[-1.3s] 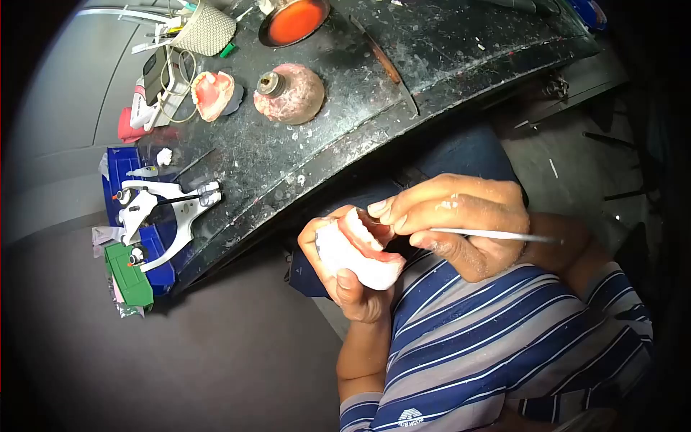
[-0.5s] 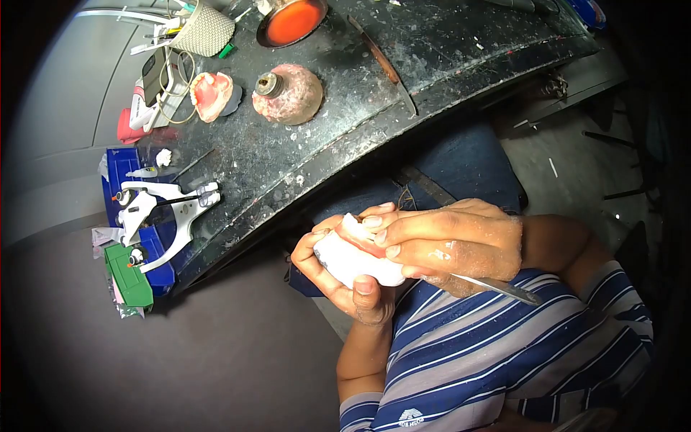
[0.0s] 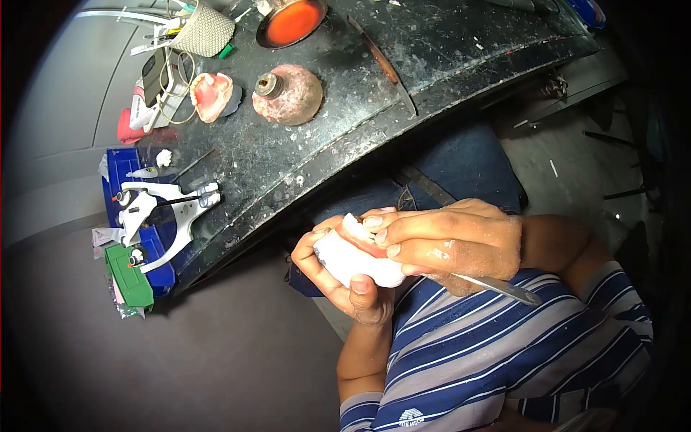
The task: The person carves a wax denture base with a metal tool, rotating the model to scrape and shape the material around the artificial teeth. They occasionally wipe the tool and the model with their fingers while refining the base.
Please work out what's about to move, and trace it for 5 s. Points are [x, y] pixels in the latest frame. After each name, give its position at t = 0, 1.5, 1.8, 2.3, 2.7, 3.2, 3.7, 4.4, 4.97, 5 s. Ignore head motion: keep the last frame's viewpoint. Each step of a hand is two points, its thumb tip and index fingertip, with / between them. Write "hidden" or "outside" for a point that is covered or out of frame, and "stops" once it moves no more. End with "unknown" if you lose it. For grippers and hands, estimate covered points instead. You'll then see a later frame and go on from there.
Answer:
lower wax denture on white plaster model: [360, 254] [357, 247] [354, 250] [354, 267] [357, 270] [363, 283] [363, 283] [364, 284] [370, 281] [371, 281]
flat metal carving tool: [462, 276] [459, 239] [480, 179] [461, 300] [464, 302] [474, 301] [474, 302] [472, 302] [463, 292] [463, 290]
left hand: [360, 281]/[320, 227] [295, 277]/[341, 220] [343, 277]/[317, 227] [413, 264]/[332, 255] [420, 274]/[338, 261] [437, 324]/[347, 260] [434, 328]/[347, 258] [434, 328]/[350, 258] [434, 291]/[353, 258] [437, 290]/[355, 258]
right hand: [410, 262]/[401, 250] [416, 242]/[403, 217] [468, 199]/[436, 165] [409, 306]/[395, 284] [408, 308]/[393, 291] [411, 305]/[396, 302] [415, 302]/[394, 299] [423, 306]/[397, 295] [415, 289]/[406, 272] [415, 285]/[406, 267]

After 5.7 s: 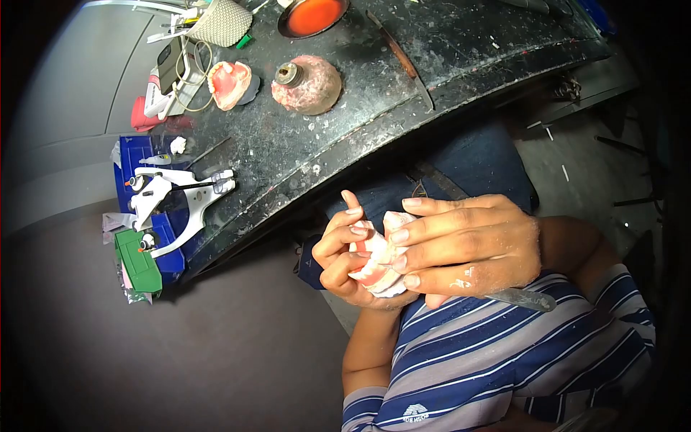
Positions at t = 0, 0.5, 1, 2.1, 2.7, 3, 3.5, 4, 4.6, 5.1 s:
lower wax denture on white plaster model: [380, 260] [380, 262] [381, 260] [390, 260] [384, 270] [385, 275] [384, 233] [384, 248] [385, 250] [382, 230]
flat metal carving tool: [486, 292] [480, 295] [480, 296] [518, 215] [483, 220] [476, 225] [506, 159] [468, 258] [468, 259] [485, 136]
left hand: [436, 261]/[358, 258] [438, 302]/[356, 254] [444, 304]/[361, 250] [431, 295]/[361, 238] [360, 290]/[365, 219] [355, 297]/[369, 222] [428, 241]/[360, 217] [451, 263]/[359, 246] [449, 262]/[362, 251] [412, 225]/[365, 224]
right hand: [432, 309]/[417, 282] [428, 306]/[413, 286] [427, 306]/[414, 280] [495, 260]/[465, 211] [430, 260]/[421, 241] [428, 270]/[419, 249] [471, 172]/[453, 169] [422, 281]/[412, 253] [422, 284]/[413, 256] [467, 143]/[433, 151]

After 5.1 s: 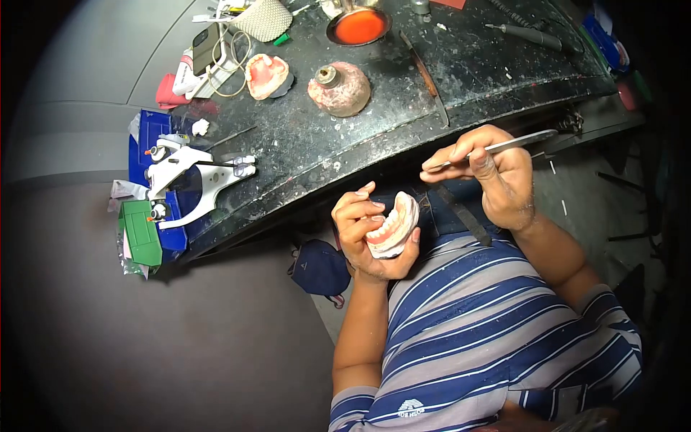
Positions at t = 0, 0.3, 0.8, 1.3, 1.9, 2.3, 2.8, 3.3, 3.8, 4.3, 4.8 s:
lower wax denture on white plaster model: [393, 227] [403, 243] [409, 230] [403, 225] [408, 233] [401, 229] [398, 224] [398, 225] [400, 227] [395, 234] [392, 235]
flat metal carving tool: [492, 149] [465, 178] [468, 187] [479, 237] [478, 247] [472, 247] [460, 262] [460, 265] [464, 265] [478, 218] [477, 216]
left hand: [420, 226]/[379, 218] [431, 245]/[392, 238] [443, 249]/[364, 181] [436, 238]/[381, 198] [410, 250]/[402, 190] [422, 249]/[376, 197] [427, 268]/[370, 207] [427, 270]/[370, 208] [425, 266]/[371, 208] [402, 266]/[377, 201] [401, 262]/[369, 200]
right hand: [478, 152]/[448, 158] [436, 187]/[424, 192] [438, 220]/[432, 197] [450, 226]/[437, 203] [445, 244]/[434, 223] [442, 240]/[435, 224] [432, 247]/[427, 234] [435, 246]/[429, 235] [436, 249]/[431, 238] [440, 225]/[429, 217] [436, 225]/[426, 218]

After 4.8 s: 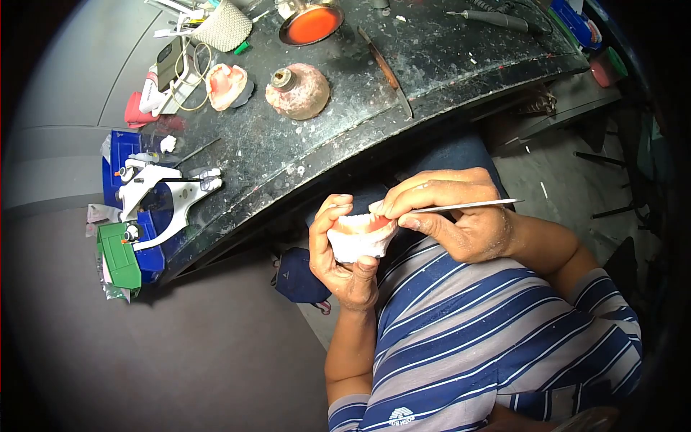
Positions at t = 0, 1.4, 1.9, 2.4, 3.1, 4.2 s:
lower wax denture on white plaster model: [361, 237] [367, 233] [380, 225] [378, 231] stops
flat metal carving tool: [449, 207] [461, 184] [453, 204] [455, 231] stops
left hand: [372, 263]/[336, 202] [302, 212]/[376, 195] [338, 199]/[384, 198] [339, 208]/[374, 199] [337, 213]/[368, 202] [335, 212]/[369, 202]
right hand: [405, 222]/[394, 214] [419, 201]/[410, 193] [423, 213]/[411, 202] [416, 236]/[409, 224] stops

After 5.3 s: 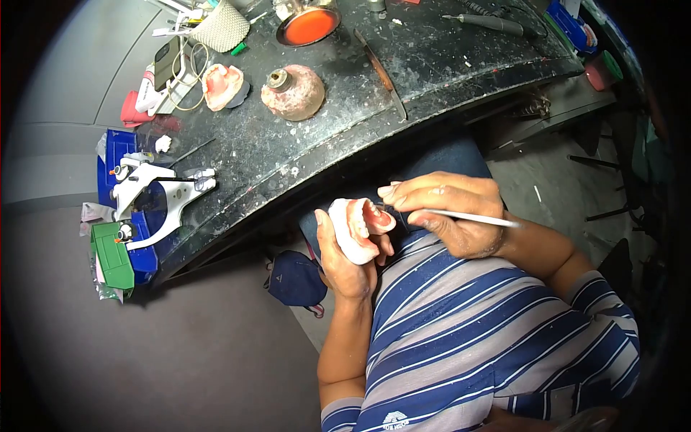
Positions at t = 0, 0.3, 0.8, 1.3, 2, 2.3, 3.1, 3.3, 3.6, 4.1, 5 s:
lower wax denture on white plaster model: [360, 228] [362, 233] [363, 236] [363, 236] [370, 246] [371, 246] [371, 225] [370, 226] [369, 226] [371, 229] [371, 234]
flat metal carving tool: [447, 214] [445, 248] [441, 260] [443, 259] [453, 229] [451, 225] [457, 207] [451, 235] [449, 242] stops
left hand: [312, 213]/[368, 203] [312, 233]/[351, 208] [316, 239]/[350, 211] [314, 239]/[351, 211] [334, 217]/[379, 228] [335, 217]/[380, 227] [369, 233]/[343, 198] [370, 239]/[341, 202] [370, 240]/[342, 201] [364, 236]/[348, 203] [355, 234]/[345, 207]
right hand: [413, 218]/[404, 204] [398, 243]/[391, 227] [400, 248]/[386, 235] [401, 245]/[389, 233] [409, 243]/[401, 235] [410, 242]/[401, 234] [421, 215]/[409, 197] [410, 229]/[399, 214] [407, 234]/[390, 222] [408, 232]/[394, 222] [408, 240]/[401, 228]

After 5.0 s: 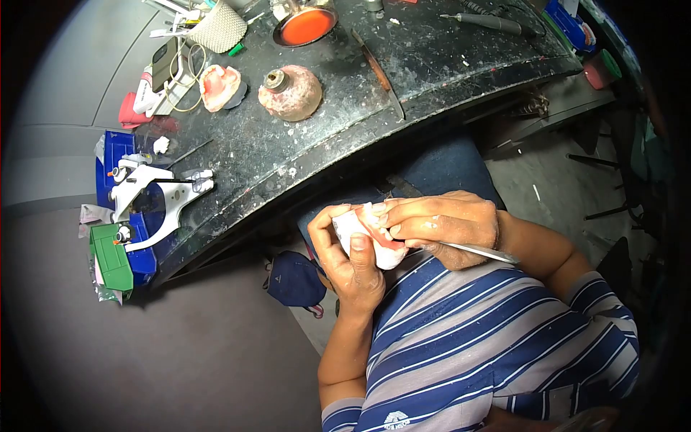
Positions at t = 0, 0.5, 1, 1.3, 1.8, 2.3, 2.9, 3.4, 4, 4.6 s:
lower wax denture on white plaster model: [369, 234] [368, 236] [376, 246] [378, 246] [371, 227] [380, 223] [363, 210] [368, 223] [364, 227] [368, 235]
flat metal carving tool: [451, 245] [450, 246] [458, 215] [453, 213] [481, 159] [472, 217] [430, 255] [447, 251] [447, 263] [460, 266]
left hand: [352, 234]/[342, 207] [347, 231]/[344, 207] [344, 220]/[370, 209] [351, 221]/[368, 209] [327, 218]/[359, 200] [351, 219]/[351, 197] [350, 221]/[351, 187] [379, 246]/[349, 192] [387, 249]/[350, 211] [385, 263]/[368, 216]
right hand: [406, 241]/[399, 228] [404, 239]/[399, 228] [416, 231]/[407, 223] [415, 231]/[404, 226] [450, 196]/[435, 183] [434, 226]/[412, 208] [404, 242]/[381, 213] [416, 240]/[400, 219] [408, 256]/[393, 238] [414, 262]/[403, 250]

